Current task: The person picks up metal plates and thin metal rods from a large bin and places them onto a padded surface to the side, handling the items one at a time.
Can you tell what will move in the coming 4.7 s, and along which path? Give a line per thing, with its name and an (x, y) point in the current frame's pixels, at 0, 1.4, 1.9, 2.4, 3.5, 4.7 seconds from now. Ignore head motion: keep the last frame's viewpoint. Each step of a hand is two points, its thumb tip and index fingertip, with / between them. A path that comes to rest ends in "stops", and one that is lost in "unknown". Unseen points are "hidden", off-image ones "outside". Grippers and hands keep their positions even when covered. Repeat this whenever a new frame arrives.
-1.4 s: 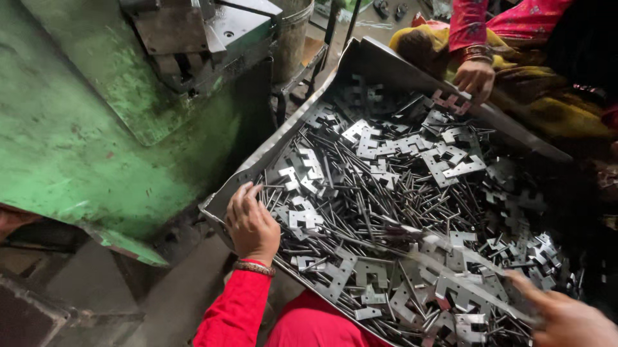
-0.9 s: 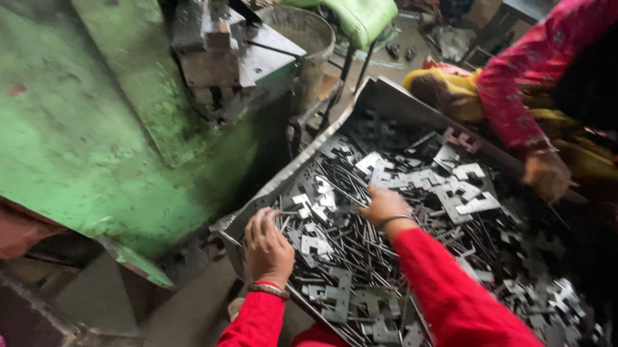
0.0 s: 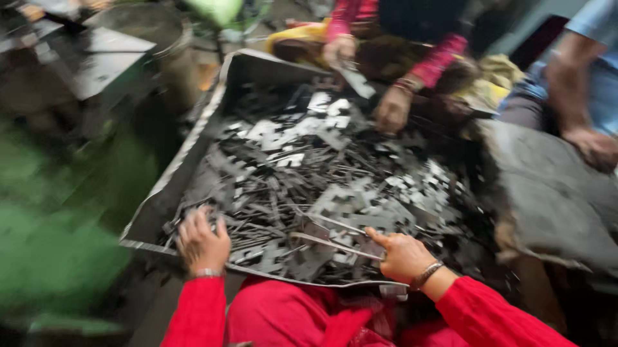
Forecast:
metal tongs: (336, 237) (434, 257) (459, 300) hidden hidden hidden
notched metal hinge plate: hidden hidden hidden hidden (425, 288) (412, 263)
left hand: (223, 221)/(208, 210) (360, 278)/(354, 247) (354, 273)/(359, 263) (348, 263)/(352, 255) (355, 273)/(358, 267) (338, 252)/(337, 249)
right hand: (383, 258)/(367, 228) (436, 290)/(455, 279) outside/(490, 316) (330, 269)/(325, 228) (429, 271)/(438, 256) (418, 271)/(420, 261)

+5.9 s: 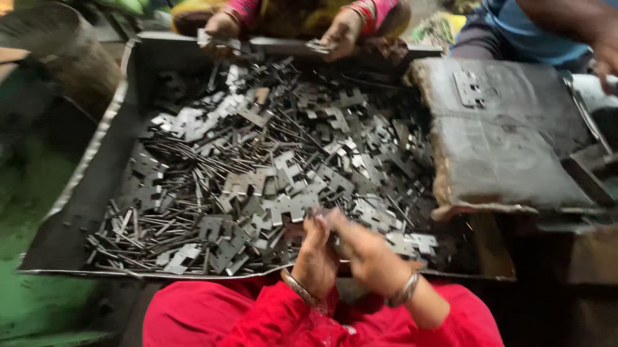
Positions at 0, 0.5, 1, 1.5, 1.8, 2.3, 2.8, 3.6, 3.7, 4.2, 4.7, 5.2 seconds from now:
notched metal hinge plate: (319, 224) (504, 136) (499, 153) (499, 153) (499, 153) (499, 153) (499, 153) hidden hidden hidden hidden hidden
notched metal hinge plate: (328, 231) (507, 138) (510, 155) (510, 155) (510, 155) (510, 155) (510, 155) hidden hidden hidden hidden hidden
notched metal hinge plate: (293, 206) (302, 206) (263, 203) (347, 240) (281, 206) (303, 232) (321, 214) (426, 175) (437, 171) (492, 151) stops
notched metal hinge plate: hidden hidden hidden hidden hidden hidden hidden hidden hidden (287, 226) (227, 219) (287, 224)
left hand: (311, 218)/(327, 207) (312, 219)/(312, 197) (254, 189)/(260, 177) (340, 238)/(341, 237) (304, 203)/(308, 202) (315, 220)/(325, 220) (307, 238)/(305, 211) (335, 186)/(328, 177) (305, 191)/(299, 186) (275, 216)/(277, 199) (206, 205)/(211, 191) (280, 228)/(278, 223)
right hand: (345, 244)/(336, 209) (507, 160)/(513, 130) (364, 231)/(365, 205) (367, 233)/(373, 211) (405, 215)/(400, 199) (341, 263)/(334, 245) (337, 242)/(328, 217) (385, 136)/(384, 119) (389, 149)/(390, 131) (375, 232)/(379, 206) (388, 219)/(396, 198) (391, 224)/(394, 214)

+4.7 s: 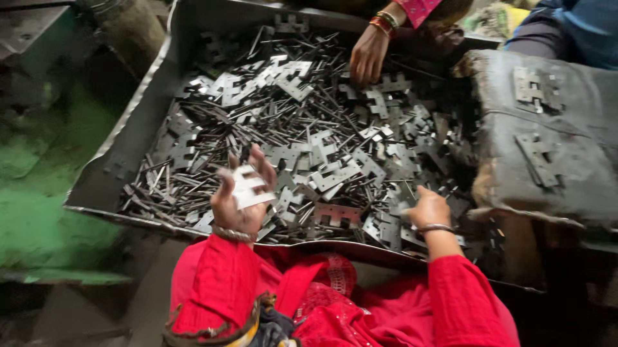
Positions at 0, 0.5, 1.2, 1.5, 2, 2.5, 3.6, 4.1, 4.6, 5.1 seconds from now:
notched metal hinge plate: (249, 187) (303, 202) (293, 208) (226, 185) (344, 219) (586, 129) (568, 163) (568, 163) hidden hidden
notched metal hinge plate: (408, 207) (407, 208) (389, 215) (406, 200) (350, 227) (586, 133) (578, 165) (578, 165) hidden hidden
notched metal hinge plate: hidden hidden hidden hidden hidden (291, 191) (305, 193) (265, 146) (304, 153) (273, 196)
notched metal hinge plate: hidden hidden hidden hidden hidden hidden (400, 206) (401, 206) (407, 203) (391, 221)
left hand: (230, 170)/(236, 156) (294, 205)/(293, 201) (282, 210)/(284, 203) (249, 186)/(250, 184) (331, 198)/(341, 196) (290, 200)/(282, 181) (272, 183)/(289, 187) (284, 155)/(277, 125) (297, 166)/(293, 157) (261, 174)/(263, 172)
right hand: (403, 213)/(414, 193) (406, 218)/(411, 208) (395, 222)/(397, 209) (413, 210)/(411, 192) (351, 233)/(346, 206) (574, 154)/(584, 131) (397, 218)/(391, 213) (399, 218)/(397, 213) (406, 205)/(406, 198) (397, 215)/(395, 196)

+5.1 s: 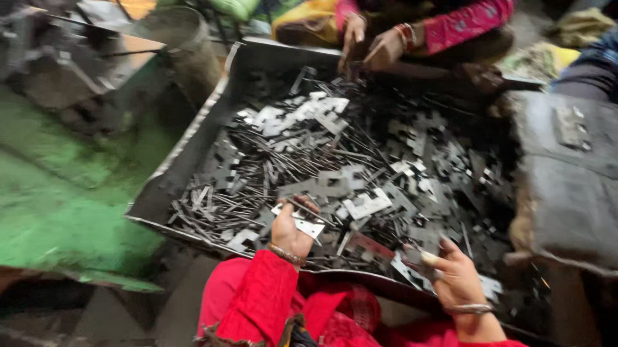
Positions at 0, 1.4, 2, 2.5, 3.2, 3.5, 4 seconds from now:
notched metal hinge plate: (301, 222) (571, 202) (571, 202) (571, 202) (571, 202) hidden hidden
notched metal hinge plate: (419, 258) (583, 206) (583, 206) (583, 206) (583, 206) hidden hidden
notched metal hinge plate: hidden (323, 208) (297, 203) (289, 214) (279, 227) (369, 267) (490, 220)
notched metal hinge plate: hidden hidden (450, 260) (432, 260) (460, 259) (384, 257) (493, 224)
left hand: (293, 200)/(294, 198) (326, 219)/(324, 213) (299, 223)/(301, 198) (339, 257)/(333, 249) (296, 219)/(298, 211) (354, 243)/(371, 240) (316, 232)/(297, 216)
right hand: (426, 253)/(425, 233) (471, 239)/(475, 215) (457, 281)/(454, 255) (448, 263)/(450, 249) (470, 243)/(468, 236) (388, 276)/(393, 239) (496, 237)/(506, 212)

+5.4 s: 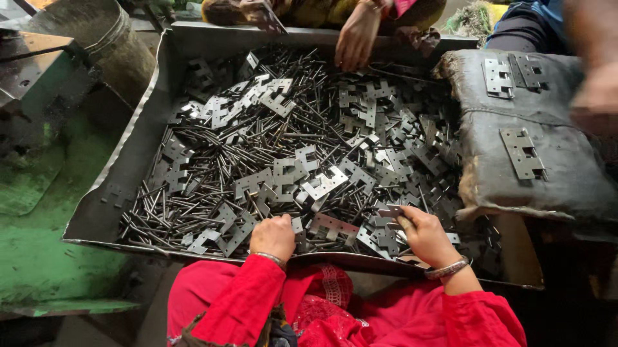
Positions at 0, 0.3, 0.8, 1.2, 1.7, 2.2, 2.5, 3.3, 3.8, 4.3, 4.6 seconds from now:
notched metal hinge plate: (294, 226) (255, 202) (332, 215) (546, 121) (534, 155) (534, 155) (534, 155) (534, 155) hidden hidden hidden
notched metal hinge plate: (391, 213) (413, 213) (345, 233) (550, 124) (545, 157) (545, 157) (545, 157) (545, 157) hidden hidden hidden
notched metal hinge plate: (333, 228) (333, 228) (341, 227) (346, 226) (331, 218) (232, 189) (296, 212) (297, 218) (465, 158) (523, 160) (523, 160)
notched metal hinge plate: hidden hidden hidden hidden hidden (404, 224) (416, 218) (374, 204) (469, 161) (534, 162) (534, 162)
notched metal hinge plate: hidden hidden hidden hidden hidden hidden hidden hidden hidden (325, 204) (261, 172)
left hand: (288, 228)/(286, 222) (263, 199)/(263, 196) (330, 206)/(340, 204) (328, 230)/(335, 212) (316, 224)/(318, 206) (218, 166)/(231, 149) (294, 216)/(285, 204) (292, 203)/(302, 197) (335, 216)/(331, 197) (322, 209)/(326, 207) (273, 183)/(264, 169)
right hand: (399, 218)/(396, 207) (415, 201)/(415, 191) (353, 248)/(344, 215) (540, 153)/(548, 122) (393, 242)/(387, 190) (400, 228)/(401, 218) (414, 223)/(415, 214) (380, 222)/(383, 190) (471, 174)/(477, 157) (399, 199)/(397, 178) (391, 233)/(388, 200)

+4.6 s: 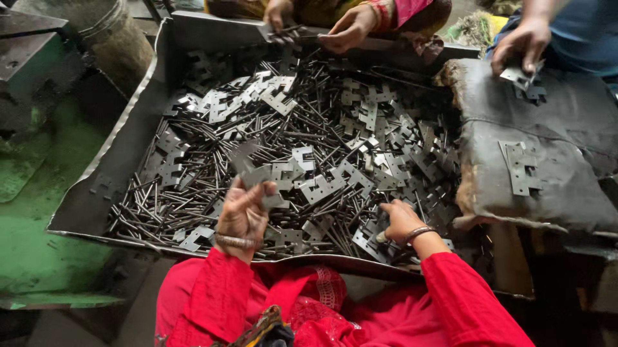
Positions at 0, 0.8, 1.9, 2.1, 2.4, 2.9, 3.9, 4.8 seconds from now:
notched metal hinge plate: (255, 175) (284, 218) (542, 143) (539, 154) (533, 172) (533, 172) (533, 172) hidden
notched metal hinge plate: (382, 222) (432, 215) (545, 145) (545, 155) (544, 173) (544, 173) (544, 173) hidden
notched metal hinge plate: hidden hidden hidden hidden hidden (259, 178) (404, 215) (391, 200)
left hand: (266, 185)/(257, 171) (307, 209)/(306, 207) (304, 208)/(310, 188) (299, 196)/(304, 186) (284, 199)/(292, 173) (275, 214)/(272, 186) (300, 184)/(306, 184) (254, 218)/(235, 207)
right hand: (383, 236)/(381, 203) (442, 213)/(444, 200) (531, 166)/(540, 137) (490, 173)/(490, 151) (386, 237)/(381, 203) (386, 235)/(383, 216) (412, 216)/(405, 202) (399, 215)/(396, 191)

